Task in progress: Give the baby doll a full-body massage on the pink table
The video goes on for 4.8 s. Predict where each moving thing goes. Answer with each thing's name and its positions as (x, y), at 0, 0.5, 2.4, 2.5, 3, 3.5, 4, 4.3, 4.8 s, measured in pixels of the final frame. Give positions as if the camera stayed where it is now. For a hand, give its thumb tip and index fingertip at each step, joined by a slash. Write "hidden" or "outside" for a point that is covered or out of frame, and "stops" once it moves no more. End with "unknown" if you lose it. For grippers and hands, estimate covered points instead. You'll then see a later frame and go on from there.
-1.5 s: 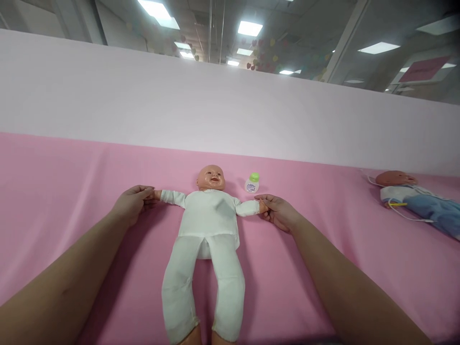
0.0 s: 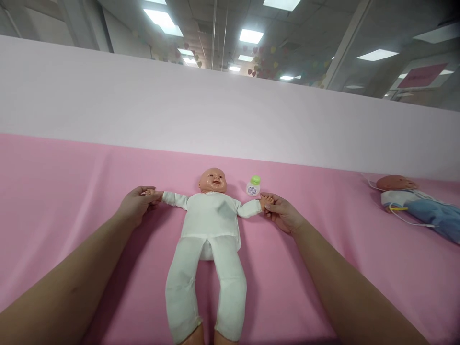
left hand: (163, 195)/(156, 192) (165, 193)/(162, 193) (168, 192)/(167, 191) (174, 190)/(172, 189) (195, 217)/(206, 210) (190, 202)/(191, 195) (170, 192)/(172, 196) (184, 197)/(182, 193) (194, 216)/(204, 205)
right hand: (264, 205)/(260, 194) (265, 195)/(274, 187) (260, 198)/(262, 194) (258, 197)/(262, 189) (235, 225)/(221, 218) (248, 208)/(246, 196) (261, 201)/(263, 197) (259, 197)/(265, 187) (236, 226)/(222, 223)

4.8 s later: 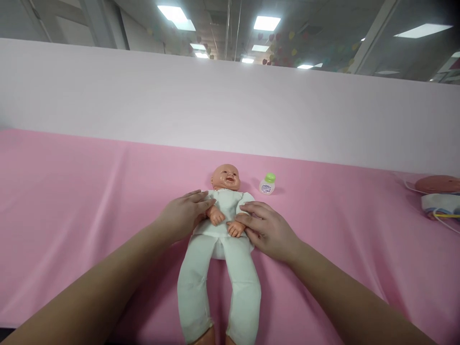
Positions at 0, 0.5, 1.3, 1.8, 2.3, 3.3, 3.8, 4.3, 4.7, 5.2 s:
left hand: (205, 212)/(215, 202) (202, 203)/(205, 194) (196, 192)/(192, 189) (208, 211)/(216, 204) (185, 187)/(183, 188) (203, 214)/(212, 210) (204, 203)/(206, 196) (179, 185)/(177, 188) (202, 202)/(201, 195) (205, 215)/(213, 213)
right hand: (249, 225)/(234, 221) (263, 202)/(264, 191) (266, 200)/(274, 185) (245, 224)/(233, 221) (272, 194)/(277, 188) (249, 222)/(238, 216) (254, 217)/(247, 207) (278, 198)/(276, 197) (254, 211)/(254, 198) (248, 225)/(236, 221)

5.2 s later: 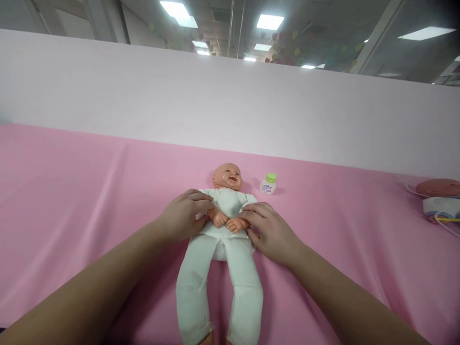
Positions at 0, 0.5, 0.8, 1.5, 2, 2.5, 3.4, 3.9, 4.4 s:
left hand: (206, 214)/(214, 213) (190, 185)/(188, 188) (185, 182)/(184, 186) (213, 211)/(218, 208) (186, 187)/(183, 187) (162, 181)/(135, 166) (184, 343)/(214, 318) outside/(173, 311) unknown
right hand: (250, 226)/(238, 221) (275, 197)/(278, 194) (276, 196)/(279, 195) (249, 221)/(237, 217) (269, 198)/(275, 191) (275, 200)/(277, 195) (274, 201)/(275, 194) (275, 201)/(276, 194) (274, 196)/(279, 189)

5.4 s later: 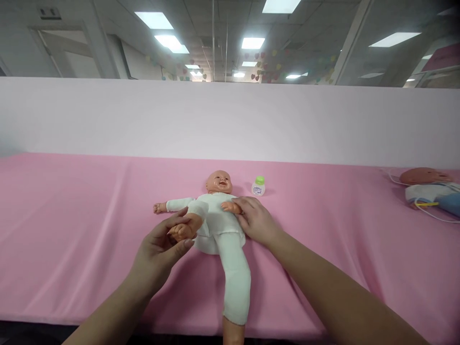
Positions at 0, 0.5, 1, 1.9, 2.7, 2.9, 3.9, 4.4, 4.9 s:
right hand: (239, 213)/(231, 203) (268, 200)/(281, 191) (265, 197)/(280, 185) (255, 198)/(259, 186) (264, 198)/(268, 199) (258, 197)/(266, 187) (260, 193)/(263, 186) (265, 203)/(268, 203) (261, 194)/(271, 185)

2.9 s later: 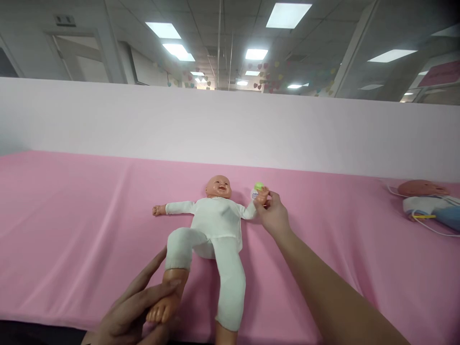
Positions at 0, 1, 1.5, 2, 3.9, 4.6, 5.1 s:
left hand: (172, 314)/(176, 283) (171, 285)/(172, 258) unknown
right hand: (256, 203)/(264, 194) (258, 199)/(262, 193) (263, 209)/(266, 210) (260, 200)/(270, 192) (256, 204)/(273, 187) (237, 218)/(230, 209) (261, 205)/(269, 201)

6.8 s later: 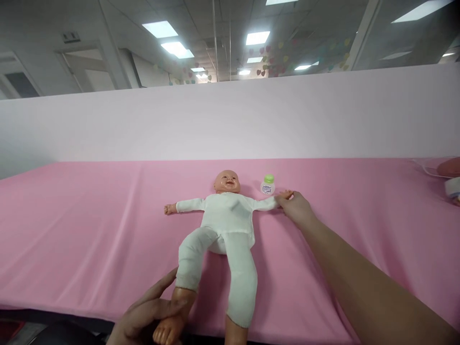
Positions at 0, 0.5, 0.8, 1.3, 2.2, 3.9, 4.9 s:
right hand: (277, 197)/(284, 193) (276, 195)/(289, 186) (259, 199)/(264, 185) (247, 209)/(243, 201) (277, 194)/(292, 182) (274, 201)/(284, 196) (259, 316)/(252, 275)

